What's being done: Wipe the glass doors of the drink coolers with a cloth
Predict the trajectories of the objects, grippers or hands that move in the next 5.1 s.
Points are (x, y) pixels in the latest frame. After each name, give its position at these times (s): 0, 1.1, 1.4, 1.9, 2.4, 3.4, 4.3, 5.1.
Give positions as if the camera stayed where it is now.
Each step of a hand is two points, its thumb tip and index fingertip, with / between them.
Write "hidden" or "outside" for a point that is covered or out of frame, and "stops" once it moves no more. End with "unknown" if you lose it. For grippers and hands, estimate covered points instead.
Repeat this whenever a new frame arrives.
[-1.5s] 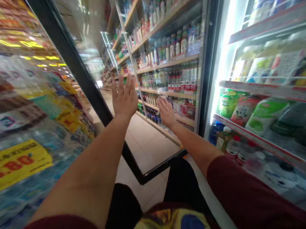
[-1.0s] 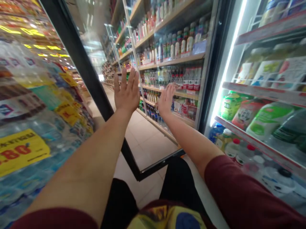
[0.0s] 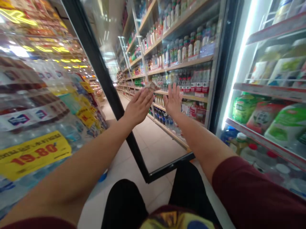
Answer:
small beige cloth: (152, 87) (137, 94) (142, 101) (135, 89) (138, 93) (148, 95) (140, 83) (146, 85)
left hand: (149, 104)/(155, 94) (142, 114)/(144, 101) (143, 117)/(147, 105) (139, 108)/(140, 94) (142, 112)/(144, 100) (144, 111)/(149, 102) (139, 102)/(143, 90) (144, 103)/(149, 91)
right hand: (164, 95)/(168, 85) (161, 107)/(167, 85) stops

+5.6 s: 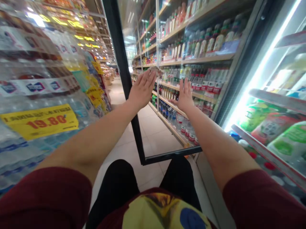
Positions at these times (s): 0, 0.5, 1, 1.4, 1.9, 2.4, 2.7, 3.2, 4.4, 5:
small beige cloth: (156, 71) (156, 70) (154, 68) (157, 79) (152, 91) (150, 89) (157, 108) (162, 101) (154, 61) (161, 85)
left hand: (151, 90)/(159, 78) (151, 88)/(157, 77) (151, 87)/(155, 76) (151, 95)/(159, 85) (150, 108)/(156, 97) (147, 107)/(152, 95) (150, 119)/(158, 110) (155, 111)/(163, 104) (150, 85)/(156, 69) (151, 99)/(159, 90)

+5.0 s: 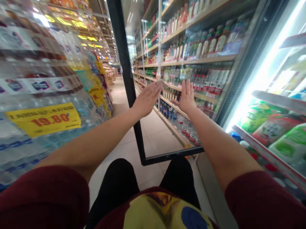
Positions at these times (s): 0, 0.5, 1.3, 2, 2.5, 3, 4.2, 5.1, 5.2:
small beige cloth: (162, 85) (162, 92) (159, 70) (164, 115) (159, 110) (160, 114) (157, 92) (163, 78) (162, 76)
left hand: (153, 98)/(161, 90) (154, 103)/(164, 96) (151, 89)/(159, 76) (156, 121)/(164, 118) (153, 119)/(160, 112) (151, 124)/(160, 116) (151, 109)/(158, 97) (165, 101)/(162, 75) (167, 96)/(166, 69)

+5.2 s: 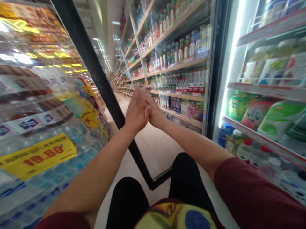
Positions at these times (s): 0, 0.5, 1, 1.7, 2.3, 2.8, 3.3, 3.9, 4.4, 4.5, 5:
small beige cloth: (143, 91) (163, 72) (166, 68) (166, 73) (173, 93) (179, 97) (172, 102) (158, 69) (179, 71) (167, 70) (176, 67)
left hand: (151, 108)/(144, 85) (150, 99)/(144, 83) (149, 101)/(144, 85) (150, 100)/(144, 85) (148, 101)/(143, 85) stops
right hand: (143, 109)/(137, 98) (160, 90)/(158, 77) (161, 80)/(161, 69) (164, 86)/(163, 77) (168, 104)/(167, 95) (173, 108)/(174, 100) (169, 113)/(167, 106) (158, 83)/(155, 72) (167, 81)/(168, 71) (162, 85)/(160, 74) (167, 79)/(168, 68)

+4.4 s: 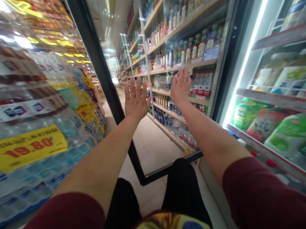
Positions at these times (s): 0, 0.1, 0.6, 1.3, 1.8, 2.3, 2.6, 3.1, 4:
small beige cloth: (188, 70) (175, 68) (185, 65) (190, 75) (173, 81) (182, 62) (178, 56) (171, 69) (177, 84)
right hand: (174, 80)/(176, 69) (168, 84)/(166, 72) (174, 78)/(176, 66) (177, 87)/(180, 76) (169, 94)/(168, 84) (170, 75)/(172, 64) (167, 68)/(168, 56) (165, 84)/(164, 73) (167, 99)/(167, 88)

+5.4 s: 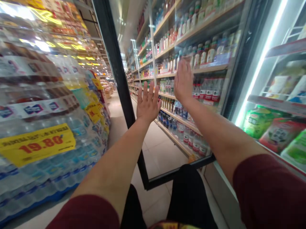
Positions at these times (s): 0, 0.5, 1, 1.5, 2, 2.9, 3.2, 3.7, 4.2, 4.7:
small beige cloth: (186, 60) (175, 43) (206, 68) (213, 92) (197, 95) (192, 104) (195, 109) (181, 112) (191, 114) (186, 93)
right hand: (177, 76)/(177, 63) (173, 63)/(170, 50) (198, 78)/(200, 71) (205, 94)/(208, 88) (190, 104)/(191, 96) (181, 113)/(183, 104) (184, 116)/(188, 107) (176, 123)/(175, 114) (181, 122)/(184, 113) (179, 104)/(179, 94)

